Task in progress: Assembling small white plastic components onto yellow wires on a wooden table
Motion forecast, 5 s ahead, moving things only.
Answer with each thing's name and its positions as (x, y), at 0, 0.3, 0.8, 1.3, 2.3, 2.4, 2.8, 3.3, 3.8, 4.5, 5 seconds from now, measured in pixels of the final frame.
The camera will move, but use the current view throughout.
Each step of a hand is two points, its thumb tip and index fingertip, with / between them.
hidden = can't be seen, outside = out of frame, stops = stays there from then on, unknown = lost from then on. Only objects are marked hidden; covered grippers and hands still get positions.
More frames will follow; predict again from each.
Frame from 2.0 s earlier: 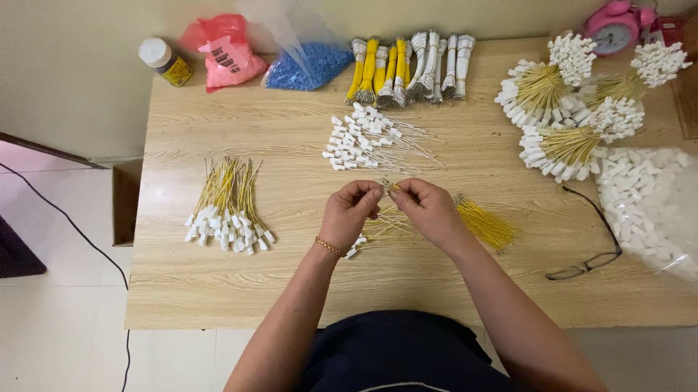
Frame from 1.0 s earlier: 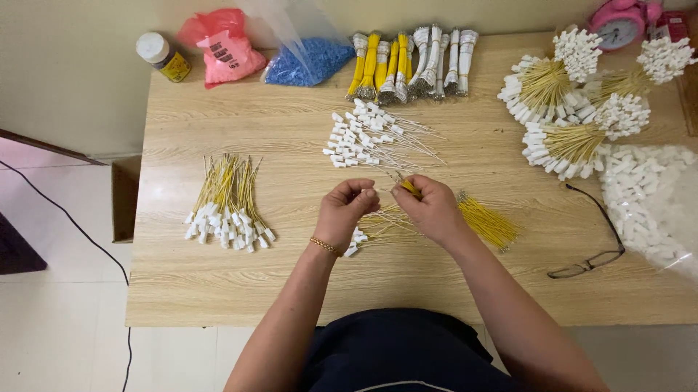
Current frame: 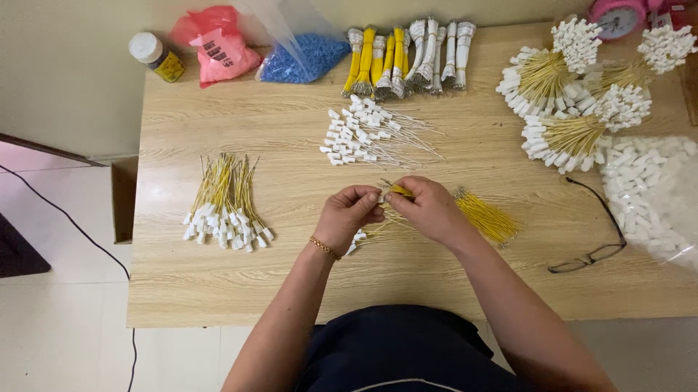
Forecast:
bunch of yellow wires: (399, 191) (396, 194) (393, 194) (426, 167) (404, 181) (403, 184) (403, 184) (405, 184) (398, 187) (390, 191) (417, 168)
white connector with wire: (381, 198) (379, 202) (380, 204) (352, 204) hidden hidden hidden hidden hidden hidden hidden
white connector with wire: hidden hidden hidden hidden (369, 187) (373, 188) (374, 191) (375, 190) (379, 194) (379, 200) (355, 204)
left hand: (374, 196)/(377, 193) (373, 198)/(375, 196) (375, 202)/(376, 199) (340, 177)/(336, 168) (366, 191)/(367, 184) (370, 192)/(372, 186) (367, 189)/(373, 184) (365, 187)/(372, 182) (370, 192)/(374, 186) (372, 198)/(374, 194) (353, 186)/(350, 182)
right hand: (390, 200)/(393, 200) (384, 201)/(388, 203) (390, 201)/(393, 205) (420, 172)/(417, 166) (395, 189)/(397, 198) (396, 188)/(397, 194) (396, 191)/(398, 196) (394, 189)/(398, 197) (393, 195)/(396, 200) (387, 200)/(393, 200) (409, 170)/(406, 170)

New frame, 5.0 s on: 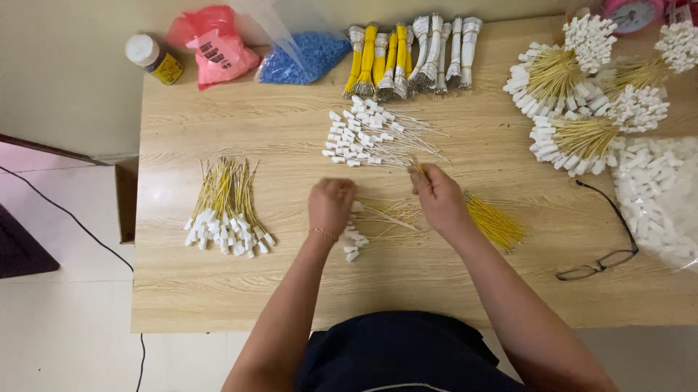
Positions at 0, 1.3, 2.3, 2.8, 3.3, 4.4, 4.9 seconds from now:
bunch of yellow wires: (420, 172) (413, 183) (411, 192) (408, 195) (404, 194) (424, 177) (418, 185)
left hand: (355, 188)/(352, 184) (383, 194)/(385, 193) (375, 194)/(378, 193) (374, 191)/(380, 187) (375, 195)/(379, 192) (364, 190)/(358, 186) (370, 182)/(366, 173)
right hand: (411, 175)/(408, 174) (405, 186)/(402, 200) (396, 201)/(395, 199) (395, 207)/(400, 203) (393, 205)/(394, 208) (416, 179)/(412, 180) (410, 191)/(411, 189)

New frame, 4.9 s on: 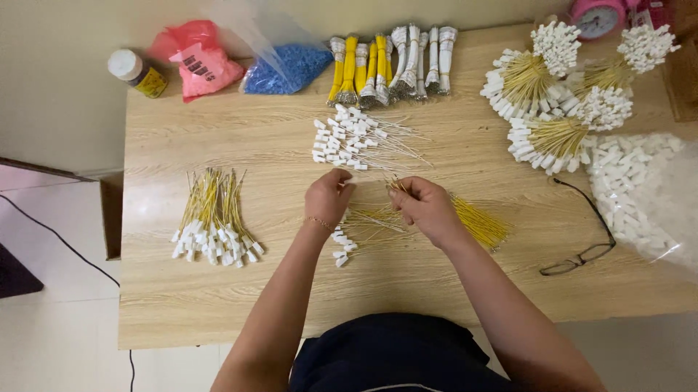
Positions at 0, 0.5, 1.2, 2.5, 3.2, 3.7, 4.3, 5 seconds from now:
bunch of yellow wires: (399, 187) (386, 198) (389, 198) (387, 199) (378, 197) (376, 196) (370, 199) (400, 177)
white connector with wire: (349, 182) (364, 204) (347, 201) (359, 207) (359, 203) (364, 207) (360, 205) hidden
left hand: (354, 187)/(350, 178) (364, 197)/(364, 195) (355, 199)/(352, 192) (361, 205)/(364, 195) (359, 201)/(363, 193) (364, 207)/(368, 199) (358, 209)/(359, 202) (357, 152)/(347, 146)
right hand: (392, 194)/(392, 191) (378, 205)/(378, 201) (377, 208)/(381, 206) (376, 208)/(377, 205) (372, 208)/(376, 209) (372, 206)/(381, 206) (369, 209)/(374, 208) (395, 179)/(394, 182)

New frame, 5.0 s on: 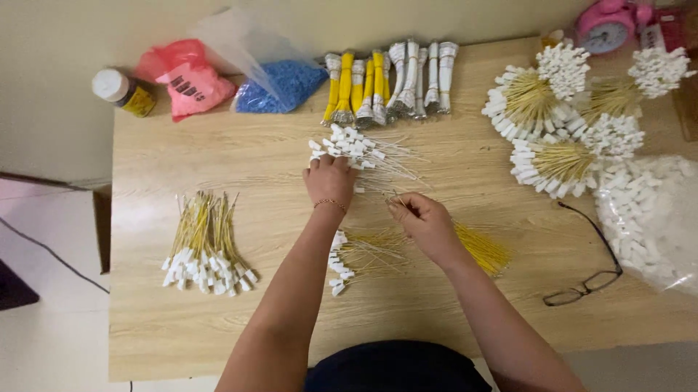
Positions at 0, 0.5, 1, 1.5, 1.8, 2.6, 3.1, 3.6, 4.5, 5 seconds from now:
bunch of yellow wires: (398, 203) (402, 197) (414, 194) (416, 200) (395, 215) (381, 228) (384, 234) (384, 234) (380, 233) (370, 233)
white connector with wire: hidden hidden hidden (362, 162) (375, 208) (362, 222) (351, 226) (354, 227) (358, 240) (356, 239)
left hand: (353, 170)/(343, 164) (359, 170)/(355, 164) (360, 166)/(357, 165) (349, 169)/(358, 162) (380, 218)/(374, 201) (357, 220)/(361, 218) (358, 231)/(358, 214) (349, 230)/(352, 216) (350, 235)/(355, 225) (350, 237)/(354, 229)
right hand: (393, 206)/(392, 207) (400, 198)/(395, 199) (408, 195)/(403, 199) (411, 206)/(406, 206) (390, 220)/(386, 220) (370, 233)/(371, 235) (367, 238)/(371, 236) (373, 239)/(376, 238) (372, 246)/(370, 244) (362, 245)/(368, 243)

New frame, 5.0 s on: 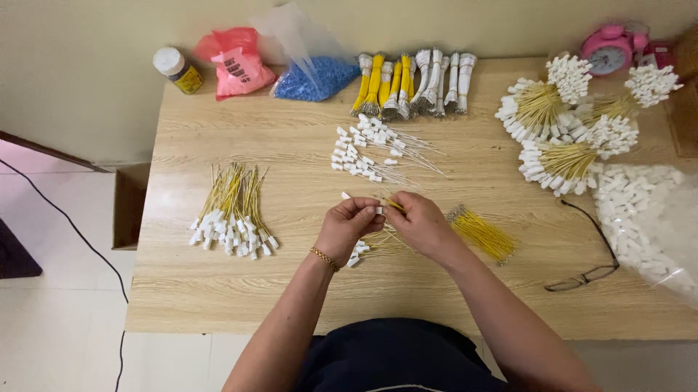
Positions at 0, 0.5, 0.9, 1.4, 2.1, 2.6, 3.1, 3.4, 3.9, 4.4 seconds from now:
bunch of yellow wires: (394, 204) (386, 209) (422, 187) (407, 187) (407, 195) (406, 195) (405, 195) (402, 197) (396, 195) (387, 200)
white connector with wire: (380, 210) (364, 209) hidden hidden hidden hidden hidden hidden hidden hidden
white connector with wire: hidden hidden (375, 177) (390, 180) (387, 195) (377, 194) (379, 198) (383, 199) (381, 200) (373, 206)
left hand: (373, 209)/(377, 204) (359, 185)/(359, 177) (376, 189)/(377, 182) (389, 186)/(391, 178) (385, 196)/(385, 192) (378, 199)/(379, 187) (378, 199)/(381, 188) (381, 200)/(384, 190) (376, 198)/(379, 190) (371, 208)/(373, 202)
right hand: (386, 213)/(390, 213) (384, 215)/(386, 220) (423, 189)/(421, 192) (405, 190)/(403, 189) (396, 200)/(394, 195) (397, 197)/(399, 196) (402, 200)/(403, 198) (397, 199)/(397, 201) (392, 207)/(396, 208) (388, 209)/(387, 211)

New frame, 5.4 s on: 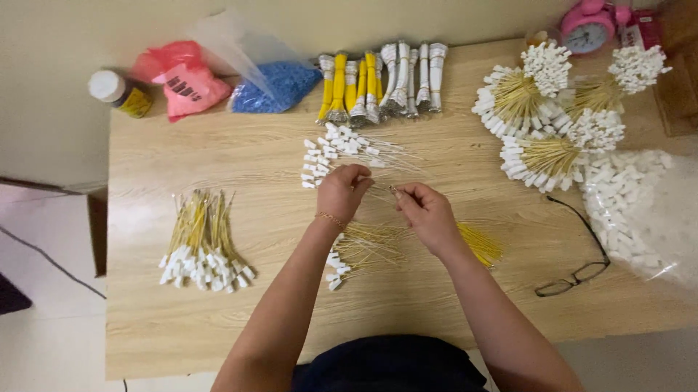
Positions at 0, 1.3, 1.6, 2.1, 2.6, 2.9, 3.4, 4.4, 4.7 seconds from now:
bunch of yellow wires: (397, 192) (368, 222) (375, 220) (367, 220) (365, 219) (358, 223) (409, 199) (384, 222) (381, 227)
white connector with wire: (366, 179) (350, 217) (350, 215) (351, 220) (353, 222) (342, 217) hidden hidden hidden
white connector with wire: hidden hidden hidden hidden hidden hidden (372, 173) (354, 212) (353, 216)
left hand: (369, 182)/(367, 174) (343, 217)/(345, 204) (342, 216)/(345, 202) (345, 218)/(348, 205) (346, 221)/(349, 210) (344, 227)/(343, 218) (374, 182)/(374, 170) (344, 209)/(349, 201) (343, 211)/(348, 204)
right hand: (399, 196)/(395, 194) (366, 229)/(363, 225) (369, 227)/(366, 225) (364, 231)/(362, 227) (360, 227)/(360, 227) (360, 230)/(362, 233) (407, 202)/(403, 202) (373, 223)/(377, 220) (369, 231)/(372, 229)

